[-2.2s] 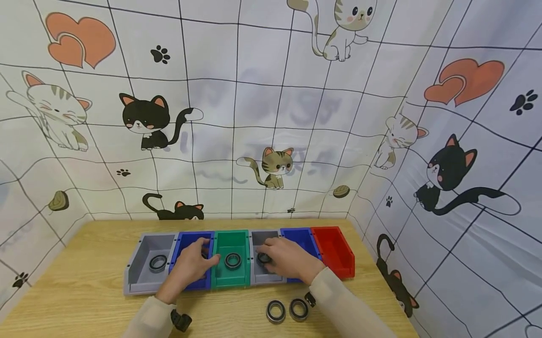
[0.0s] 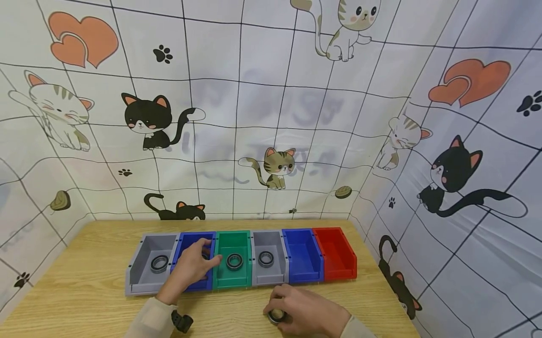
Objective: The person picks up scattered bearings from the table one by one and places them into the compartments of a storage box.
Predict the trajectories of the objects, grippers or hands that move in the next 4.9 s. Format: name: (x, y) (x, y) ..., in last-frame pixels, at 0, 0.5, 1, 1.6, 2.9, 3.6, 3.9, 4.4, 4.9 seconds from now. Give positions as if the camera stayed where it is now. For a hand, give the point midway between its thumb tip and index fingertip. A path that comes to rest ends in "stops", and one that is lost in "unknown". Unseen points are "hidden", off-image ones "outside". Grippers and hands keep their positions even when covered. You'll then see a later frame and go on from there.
black and silver ring bearing: (277, 314) (277, 313) (283, 299) (293, 275) (302, 254) (298, 254) stops
right hand: (274, 324) (274, 323) (279, 308) (291, 282) (300, 257) (298, 259) (297, 258) (297, 258) (305, 271)

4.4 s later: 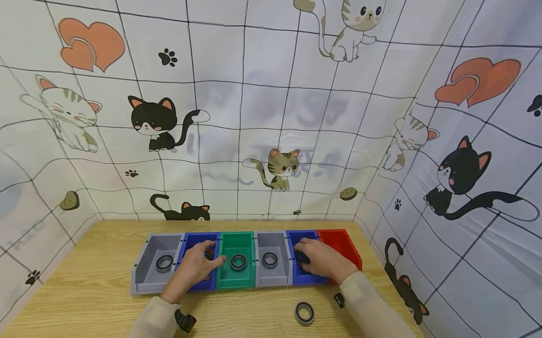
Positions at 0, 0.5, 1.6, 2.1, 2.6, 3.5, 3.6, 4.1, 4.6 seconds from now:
black and silver ring bearing: (304, 313) (304, 313) (304, 313) (304, 314) (305, 313) (309, 303) (310, 300) (317, 286) (321, 273)
right hand: (301, 259) (309, 273) (301, 325) (301, 324) (300, 324) (304, 313) (306, 310) (313, 293) (318, 278)

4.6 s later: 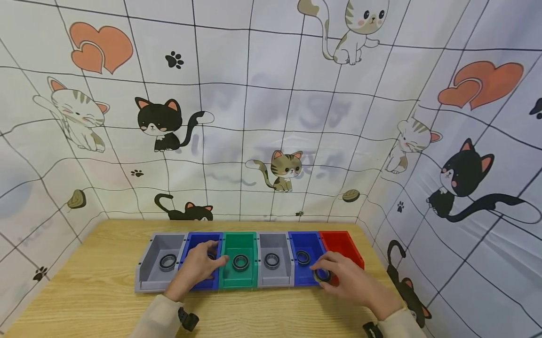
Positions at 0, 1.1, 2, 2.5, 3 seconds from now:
black and silver ring bearing: (323, 274) (333, 259) (339, 253) stops
right hand: (319, 279) (330, 262) (337, 256) (335, 259) (336, 261)

